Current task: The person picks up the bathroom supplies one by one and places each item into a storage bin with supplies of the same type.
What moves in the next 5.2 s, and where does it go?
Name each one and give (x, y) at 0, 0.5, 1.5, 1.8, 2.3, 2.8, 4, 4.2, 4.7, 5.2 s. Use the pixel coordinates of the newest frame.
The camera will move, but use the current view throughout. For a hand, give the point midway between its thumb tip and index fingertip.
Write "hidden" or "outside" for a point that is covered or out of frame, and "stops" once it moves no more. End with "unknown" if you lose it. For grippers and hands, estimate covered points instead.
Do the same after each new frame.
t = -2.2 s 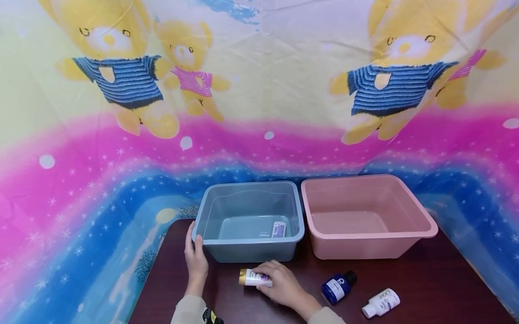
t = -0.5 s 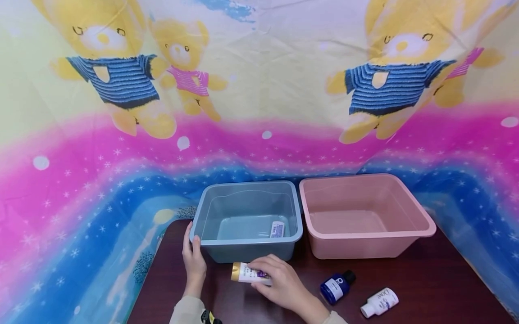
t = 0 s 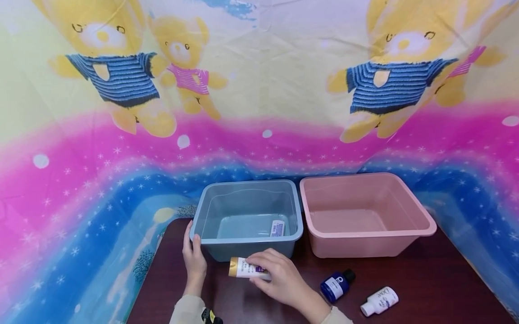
small white bottle with gold cap: (250, 268) (250, 263) (250, 251) (251, 247) (252, 244) (254, 240) (255, 232) (255, 231) (254, 227) (254, 223)
right hand: (250, 272) (250, 266) (252, 255) (251, 251) (252, 248) (254, 244) (255, 235) (255, 234) unknown

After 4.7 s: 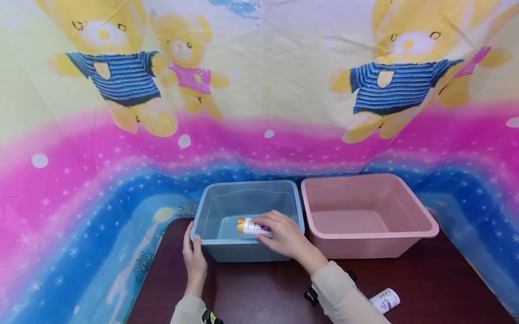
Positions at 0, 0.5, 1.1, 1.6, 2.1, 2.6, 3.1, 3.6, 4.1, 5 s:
small white bottle with gold cap: (256, 228) (256, 224) (259, 220) (262, 217) (261, 216) (261, 216) (258, 214) (256, 214) stops

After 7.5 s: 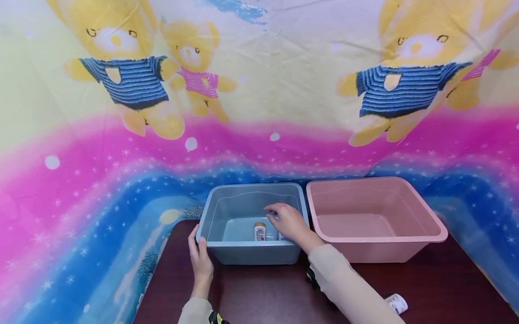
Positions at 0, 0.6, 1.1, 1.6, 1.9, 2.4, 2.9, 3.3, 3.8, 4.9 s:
left hand: (202, 231) (202, 231) (201, 231) (201, 230) (201, 231) (200, 230) (200, 231) (199, 232) (200, 234) (220, 243)
right hand: (267, 214) (270, 218) (272, 222) (276, 230) (279, 234) (288, 241) (300, 245) (307, 250) (324, 254) (352, 267)

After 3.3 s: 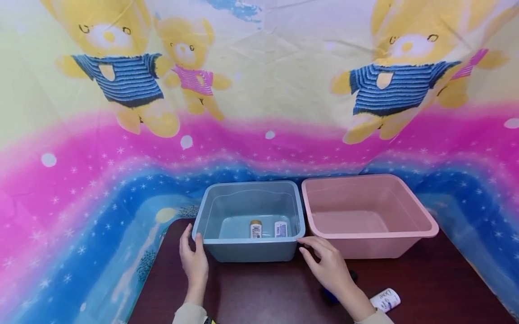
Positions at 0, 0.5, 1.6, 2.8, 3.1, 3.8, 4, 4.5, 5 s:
left hand: (195, 230) (196, 232) (215, 240) (268, 258) (280, 264) (299, 270) (300, 270) (310, 272) (318, 265)
right hand: (302, 246) (319, 250) (346, 263) (366, 278) (370, 280) (377, 287) (380, 288) (382, 293) (380, 298)

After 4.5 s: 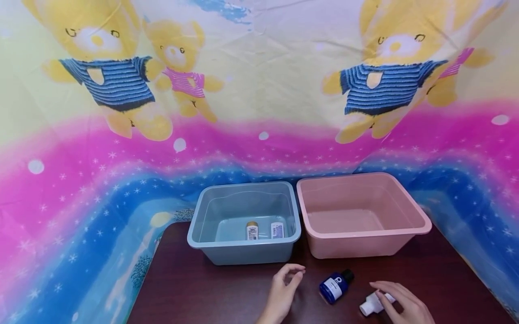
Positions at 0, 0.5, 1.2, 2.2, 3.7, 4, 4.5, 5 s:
left hand: (306, 272) (313, 265) (317, 255) (318, 243) (323, 239) stops
right hand: (377, 291) (376, 296) (379, 301) (376, 304) (386, 300) (386, 300) (383, 301) (376, 302)

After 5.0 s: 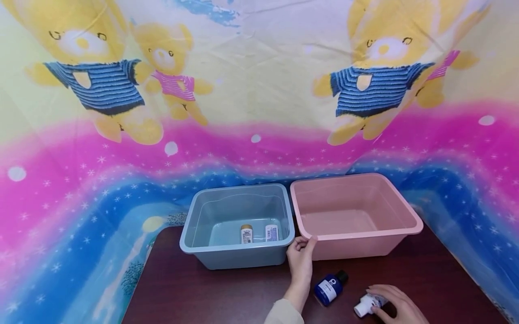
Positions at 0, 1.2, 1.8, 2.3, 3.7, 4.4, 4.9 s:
small white Dove bottle: (371, 303) (368, 299) (368, 300) (368, 301) (371, 297) (374, 294) (375, 292)

